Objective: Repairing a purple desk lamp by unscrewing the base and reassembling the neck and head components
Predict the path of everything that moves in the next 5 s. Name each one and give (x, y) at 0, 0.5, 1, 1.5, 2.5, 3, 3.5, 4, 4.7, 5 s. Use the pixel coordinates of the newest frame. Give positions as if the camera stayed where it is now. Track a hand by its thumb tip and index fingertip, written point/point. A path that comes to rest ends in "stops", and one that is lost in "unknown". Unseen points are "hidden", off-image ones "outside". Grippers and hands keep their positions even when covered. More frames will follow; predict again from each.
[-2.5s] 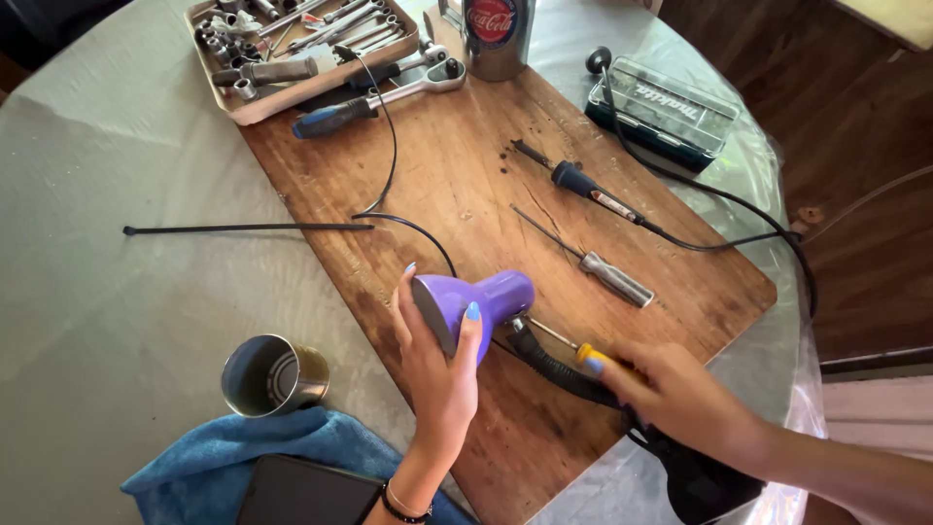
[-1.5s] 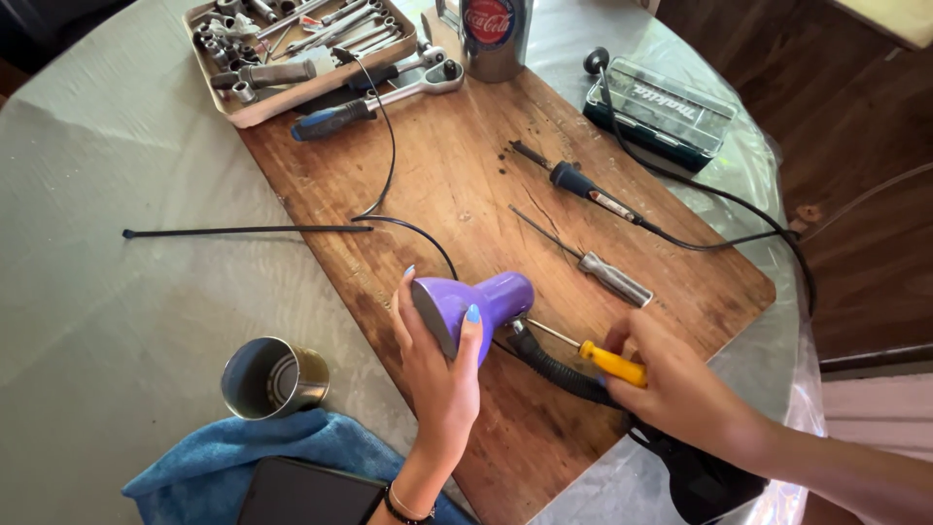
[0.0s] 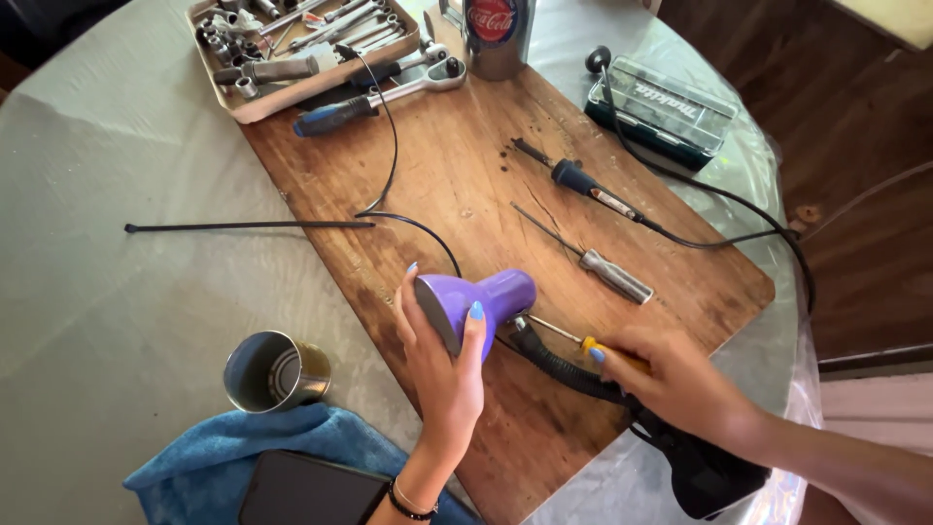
right hand: (602, 356)/(595, 367) (597, 364)/(615, 361) (597, 379)/(619, 356) (600, 357)/(615, 383) (579, 348)/(605, 373) (602, 343)/(609, 376) (601, 359)/(595, 342) (598, 364)/(596, 352) (581, 363)/(587, 352) (582, 339)/(591, 359)

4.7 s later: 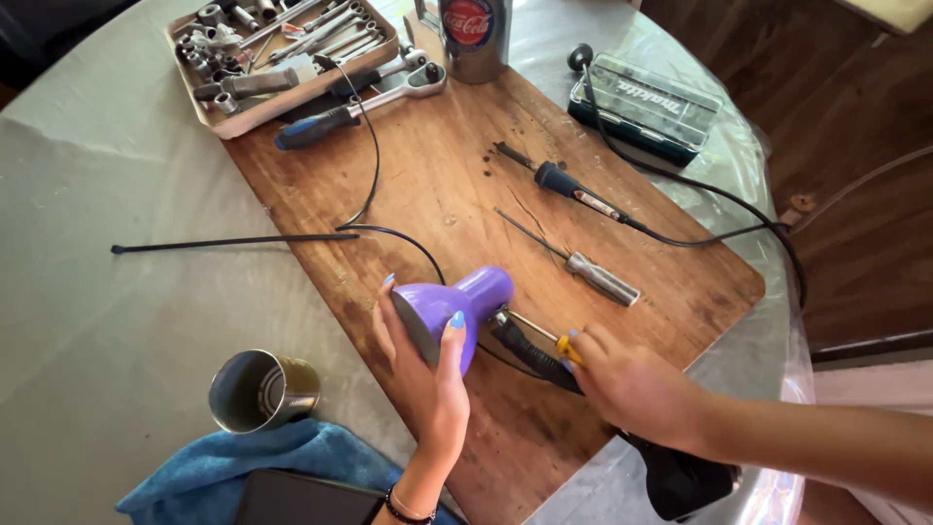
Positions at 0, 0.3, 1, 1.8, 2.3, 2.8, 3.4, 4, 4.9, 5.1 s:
yellow-handled screwdriver: (569, 349) (570, 341) (573, 336) (576, 339) (575, 331) (577, 332) (570, 323) (577, 329) stops
left hand: (451, 320)/(390, 283) (457, 329)/(392, 288) (456, 325)/(389, 291) (458, 329)/(390, 291) (459, 331)/(388, 293) (463, 333)/(392, 293) (459, 334)/(390, 293) (464, 331)/(394, 293) stops
right hand: (569, 370)/(575, 358) (568, 347)/(578, 366) (583, 352)/(586, 342) (569, 326)/(579, 352) (582, 342)/(574, 331) (577, 319)/(570, 351) (606, 336)/(578, 313) (581, 322)/(575, 333) (567, 320)/(575, 357) (566, 308)/(562, 353)

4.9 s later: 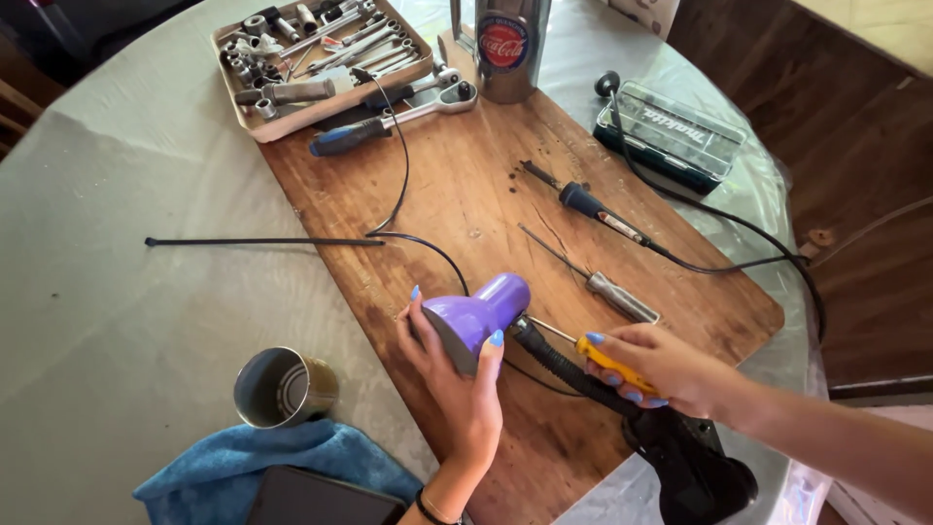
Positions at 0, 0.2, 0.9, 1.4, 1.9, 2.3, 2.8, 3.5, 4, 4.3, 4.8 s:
purple gooseneck desk lamp: (484, 316) (485, 317) (471, 320) stops
yellow-handled screwdriver: (593, 351) (598, 353) (604, 354) (596, 353) (596, 351) (592, 350) (592, 344) (591, 340) (590, 332) (587, 325) (598, 323)
left hand: (492, 343)/(421, 295) (490, 341)/(420, 298) (458, 357)/(395, 311) (458, 356)/(397, 310) (459, 357)/(394, 311) (460, 355)/(395, 314) (466, 353)/(400, 312) (473, 360)/(399, 322) (471, 371)/(404, 324) (477, 365)/(405, 326) (480, 372)/(408, 325)
right hand: (586, 337)/(593, 374) (586, 325)/(579, 370) (613, 375)/(617, 365) (602, 373)/(611, 366) (602, 370)/(612, 365) (602, 373)/(603, 359) (600, 361)/(601, 353) (591, 337)/(598, 358) (600, 352)/(592, 336) (594, 335)/(584, 335) (601, 317)/(590, 337)

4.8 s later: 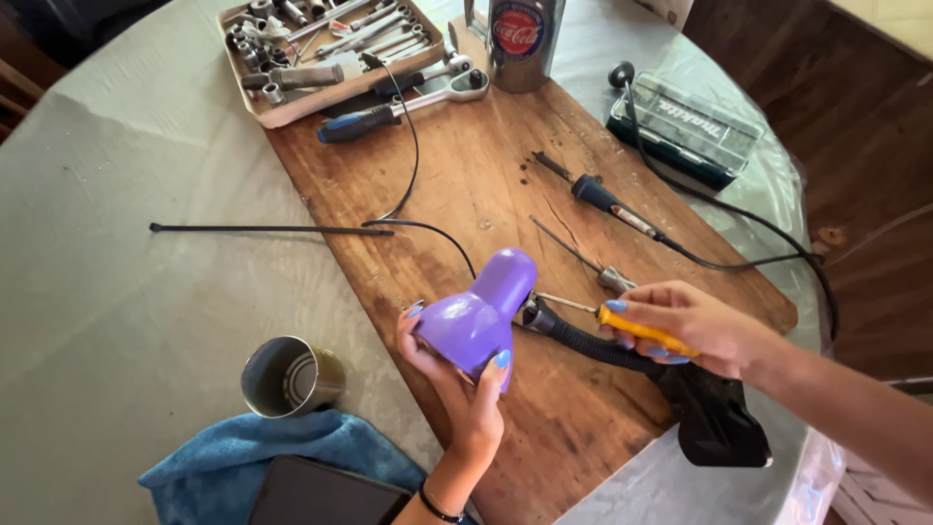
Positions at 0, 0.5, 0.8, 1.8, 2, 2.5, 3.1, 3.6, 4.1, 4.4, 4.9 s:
yellow-handled screwdriver: (612, 318) (610, 309) (606, 311) (609, 312) (611, 305) (608, 306) (613, 307) (627, 322) (593, 253) (537, 256) (493, 279)
left hand: (495, 365)/(421, 316) (499, 355)/(421, 319) (503, 363)/(431, 321) (506, 360)/(428, 322) (505, 362)/(430, 323) (509, 366)/(436, 324) (511, 364)/(434, 320) (517, 370)/(439, 325) (496, 360)/(419, 324) stops
right hand: (615, 312)/(603, 332) (611, 329)/(612, 303) (609, 324)/(605, 307) (616, 333)/(613, 311) (616, 323)/(607, 300) (612, 302)/(610, 319) (616, 320)/(617, 307) (616, 310)/(613, 336) (597, 257)/(590, 252) (545, 247)/(547, 235) (533, 291)/(545, 280)

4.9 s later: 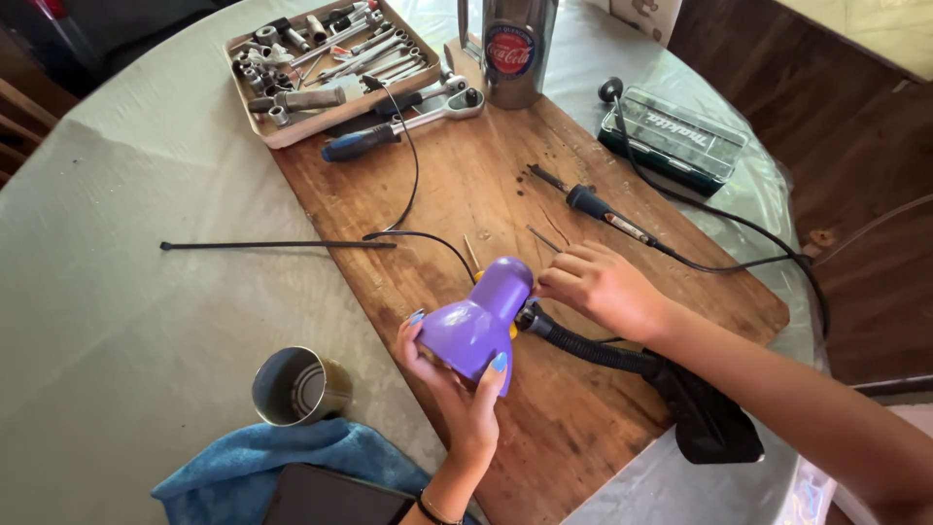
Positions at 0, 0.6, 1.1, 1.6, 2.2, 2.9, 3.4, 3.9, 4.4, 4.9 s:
purple gooseneck desk lamp: (480, 314) (479, 323) (479, 327) (482, 327) (490, 322) (488, 314) (507, 317) (494, 323) (484, 329) (488, 330)
left hand: (494, 361)/(421, 325) (489, 375)/(420, 333) (492, 384)/(420, 334) (496, 383)/(420, 332) (511, 372)/(434, 325) (506, 371)/(429, 321) (509, 370)/(467, 296) (521, 356)/(510, 266) (517, 368)/(504, 277) (526, 380)/(508, 274)
right hand: (533, 297)/(545, 286) (543, 351)/(539, 345) (531, 350)/(524, 336) (529, 350)/(543, 340) (538, 342)/(541, 311) (537, 335)/(523, 302) (565, 337)/(525, 263) (546, 343)/(519, 265) (556, 374)/(517, 281) (547, 342)/(516, 278)

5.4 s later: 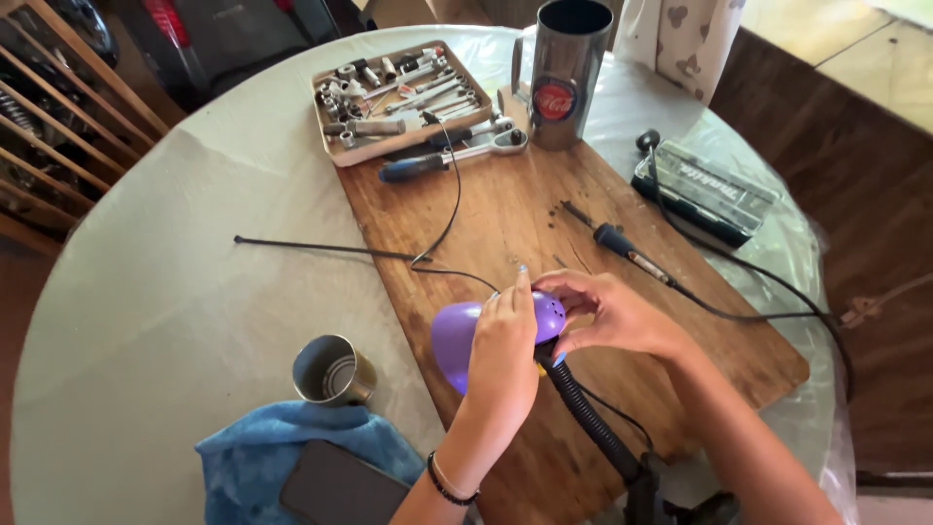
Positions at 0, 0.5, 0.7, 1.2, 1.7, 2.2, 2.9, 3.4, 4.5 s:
purple gooseneck desk lamp: (503, 330) (500, 306) (503, 307) (502, 306) (494, 299) (441, 260) (507, 243) (502, 256) (494, 262)
left hand: (515, 347)/(520, 273) (517, 341)/(523, 259) (516, 337)/(527, 257) (516, 323)/(530, 255) (534, 328)/(526, 250) (472, 286)/(454, 230) (510, 276)/(477, 244) (543, 315)/(508, 227) (556, 306)/(534, 240)
right hand: (554, 358)/(529, 278) (550, 333)/(535, 266) (549, 332)/(537, 269) (548, 330)/(537, 268) (535, 328)/(532, 259) (540, 342)/(517, 324) (524, 328)/(522, 345) (566, 329)/(556, 342) (565, 317)/(542, 329)

